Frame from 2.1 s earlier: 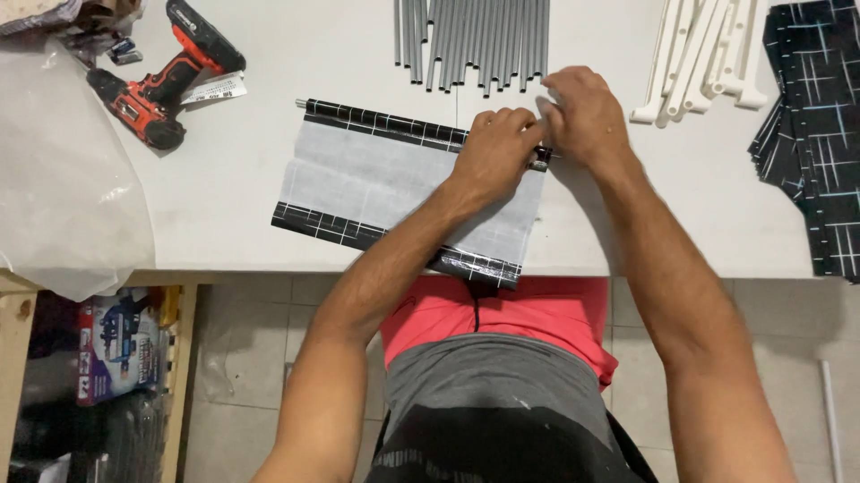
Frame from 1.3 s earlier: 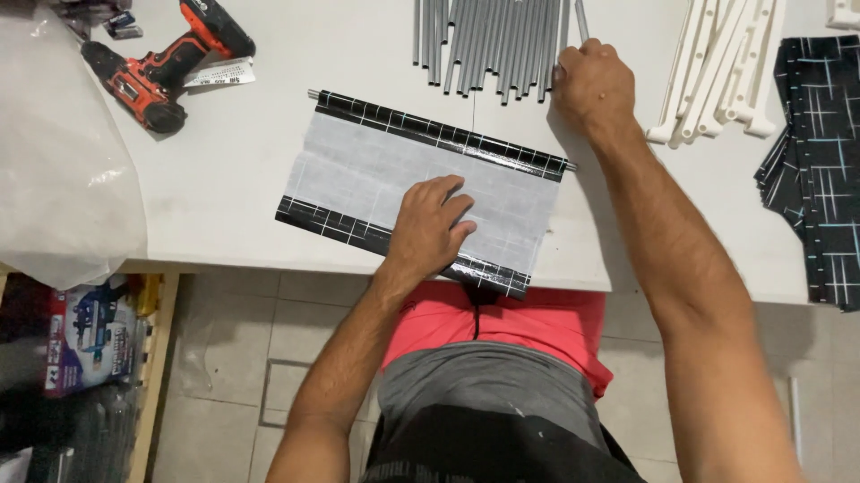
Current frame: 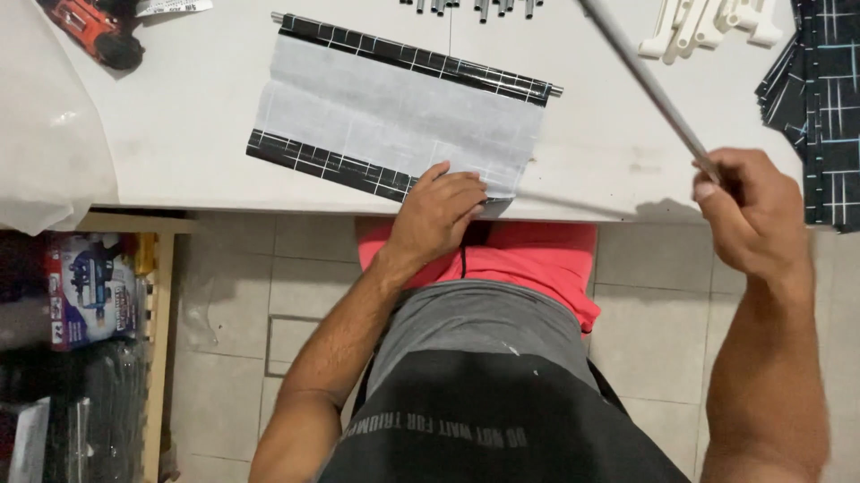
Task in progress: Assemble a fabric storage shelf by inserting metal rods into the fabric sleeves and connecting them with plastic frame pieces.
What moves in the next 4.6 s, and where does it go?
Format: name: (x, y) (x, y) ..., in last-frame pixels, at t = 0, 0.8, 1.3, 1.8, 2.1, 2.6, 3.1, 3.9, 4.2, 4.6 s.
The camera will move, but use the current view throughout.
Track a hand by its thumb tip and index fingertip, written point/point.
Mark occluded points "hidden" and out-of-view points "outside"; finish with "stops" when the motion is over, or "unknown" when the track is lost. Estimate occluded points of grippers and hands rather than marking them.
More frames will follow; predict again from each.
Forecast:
gray metal rod: (645, 78) (623, 263) (616, 258) stops
left hand: (481, 207)/(485, 199) (476, 208)/(491, 173) (474, 204)/(491, 173) (473, 202)/(491, 172) (474, 201)/(491, 173) (473, 202)/(492, 173) (476, 199)/(490, 172) (474, 198)/(490, 172) (474, 199)/(491, 172) (484, 194)/(493, 187)
right hand: (707, 183)/(703, 169) (684, 297)/(680, 292) (673, 292)/(670, 289) (668, 293)/(665, 290) (668, 292)/(665, 289) (666, 290)/(662, 289) (665, 292)/(660, 287) (664, 292)/(659, 289) (663, 292)/(658, 290) (666, 292)/(665, 291)

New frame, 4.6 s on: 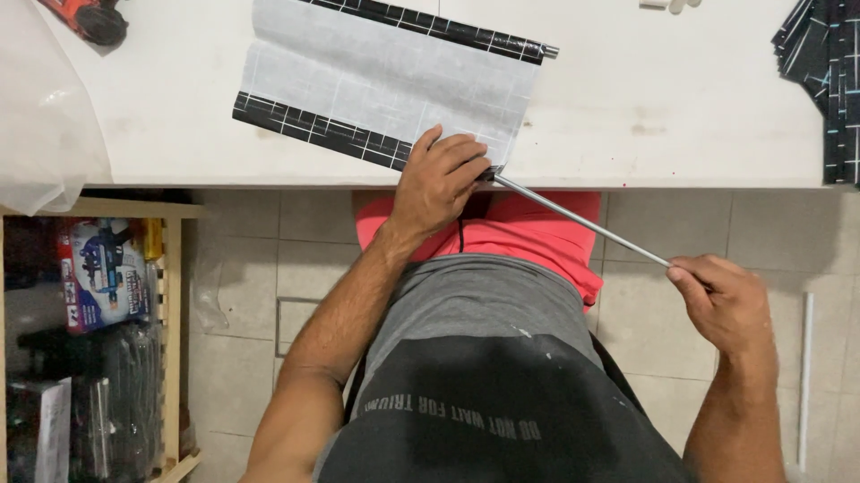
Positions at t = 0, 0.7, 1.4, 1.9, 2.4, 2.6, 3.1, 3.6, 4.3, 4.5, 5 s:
black grid-patterned fabric panel with white underside: (387, 81) (383, 85) (389, 86) (404, 82) (407, 82) (407, 82) (411, 85) (420, 87) stops
gray metal rod: (613, 237) (657, 227) (660, 218) (671, 196) (670, 198) (670, 196) (670, 195) (674, 190) (670, 191) (668, 196) (669, 207)
left hand: (478, 171)/(487, 163) (490, 175)/(489, 178) (488, 185)/(480, 175) (484, 183)/(485, 183) (484, 183)/(483, 183) (485, 187)/(484, 183) (484, 188)/(484, 188) (485, 193)/(485, 196) (484, 196)/(483, 198) (485, 198)/(484, 191) (485, 196)/(485, 185)
right hand: (670, 271)/(670, 270) (740, 244)/(732, 240) (716, 242)/(732, 245) (730, 207)/(746, 220) (723, 202)/(738, 209) (723, 196)/(739, 209) (730, 191)/(742, 203) (735, 182)/(744, 188) (736, 179)/(741, 194) (722, 193)/(734, 198) (710, 212)/(728, 225)

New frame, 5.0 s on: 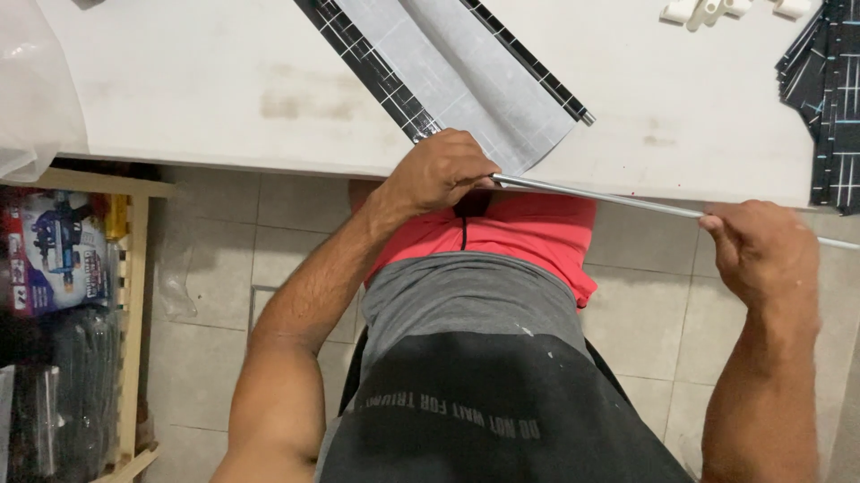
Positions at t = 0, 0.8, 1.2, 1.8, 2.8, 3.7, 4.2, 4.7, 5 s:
black grid-patterned fabric panel with white underside: (443, 67) (430, 65) (425, 69) (426, 67) (422, 69) (411, 75) (365, 84) (372, 86) (385, 100)
gray metal rod: (665, 209) (661, 234) (667, 237) (667, 243) (621, 231) (548, 192) (436, 164) (458, 162) (469, 166)
left hand: (497, 186)/(496, 174) (505, 185)/(476, 179) (511, 184)/(489, 180) (494, 177)/(529, 154) (492, 177)/(544, 167) (516, 172)/(513, 179) (541, 188)/(544, 187) (438, 152)/(447, 149) (471, 156)/(475, 162)
right hand: (705, 215)/(718, 229) (699, 250)/(724, 269) (697, 253)/(719, 258) (705, 263)/(725, 267) (656, 255)/(665, 251) (678, 234)/(690, 209) (556, 202)/(560, 172) (600, 171)/(597, 173) (617, 150)/(611, 150)

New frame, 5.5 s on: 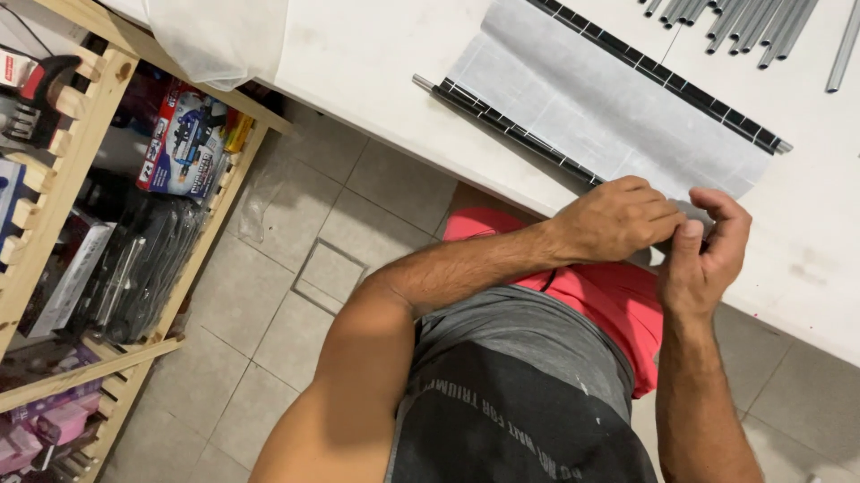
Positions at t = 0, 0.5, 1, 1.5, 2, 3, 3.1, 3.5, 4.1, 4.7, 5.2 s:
black grid-patterned fabric panel with white underside: (605, 121) (599, 102) (602, 107) (602, 107) (602, 107) (602, 107) (602, 107) (585, 170) outside (516, 121) (543, 157)
gray metal rod: (544, 150) (533, 151) (539, 159) (539, 159) (539, 159) (539, 159) (539, 159) (505, 199) outside (504, 145) (532, 176)
left hand: (672, 224)/(667, 228) (629, 232)/(643, 199) (627, 230)/(644, 204) (633, 227)/(649, 200) (630, 229)/(646, 203) (628, 229)/(643, 204) (624, 230)/(639, 203) (553, 229)/(580, 239) outside (487, 24)/(498, 14) (486, 82)/(496, 81)
right hand: (695, 222)/(703, 194) (759, 235)/(787, 214) outside outside outside outside outside outside outside outside outside

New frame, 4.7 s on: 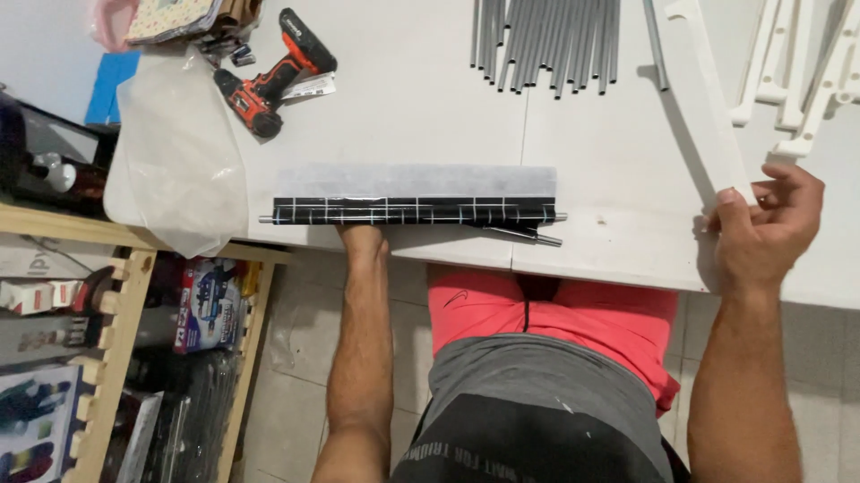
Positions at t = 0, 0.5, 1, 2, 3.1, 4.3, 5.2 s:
black grid-patterned fabric panel with white underside: (414, 199) (446, 217) (465, 186) (462, 160) (455, 155) (448, 158) (444, 163)
gray metal rod: (414, 219) (448, 234) (465, 131) (460, 217) (457, 216) (450, 217) (450, 215)
white plastic frame piece: (701, 107) (709, 105) (709, 123) (674, 168) (672, 156) (665, 215) (626, 180)
left hand: (342, 150)/(353, 139) (365, 184)/(373, 180) (399, 148)/(403, 135) (581, 229)/(575, 226) (585, 229)/(576, 229) (577, 230)/(567, 230) (578, 231)/(570, 229)
right hand: (731, 191)/(766, 174) (733, 195)/(768, 173) (734, 205)/(770, 182) (685, 217)/(668, 186) (660, 232)/(651, 197) (663, 220)/(688, 181) (624, 239)/(651, 252)

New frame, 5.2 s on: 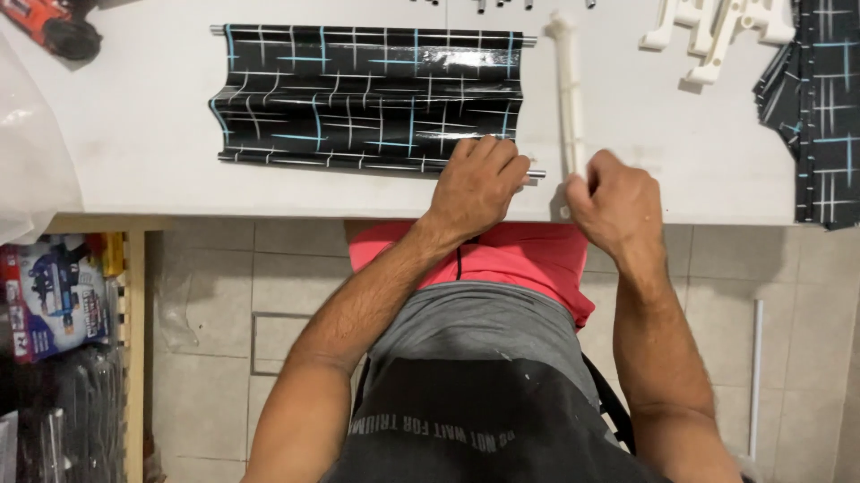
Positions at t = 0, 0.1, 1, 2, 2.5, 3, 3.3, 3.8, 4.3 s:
black grid-patterned fabric panel with white underside: (370, 99) (372, 99) (376, 96) (377, 95) (410, 89) (407, 90) (406, 91) (398, 109) (393, 117)
gray metal rod: (380, 165) (383, 165) (382, 166) (384, 164) (415, 157) (413, 160) (410, 159) (405, 177) (397, 184)
white plastic frame piece: (570, 114) (589, 99) (544, 92) (579, 101) (572, 104) (569, 106) (564, 105) (561, 109) (555, 109)
left hand: (531, 176)/(518, 173) (533, 177)/(521, 174) (527, 171)/(520, 169) (530, 171)/(521, 172) (561, 172)/(549, 173) (557, 178)/(546, 176) (553, 173)/(547, 174) (546, 177)/(541, 190) (541, 184)/(539, 192)
right hand: (567, 179)/(591, 190) (579, 175)/(598, 180) (516, 189)/(551, 140) (578, 192)/(603, 152) (554, 200)/(584, 152) (572, 187)/(585, 158) (567, 193)/(577, 165) (559, 197)/(578, 177) (550, 196)/(574, 183)

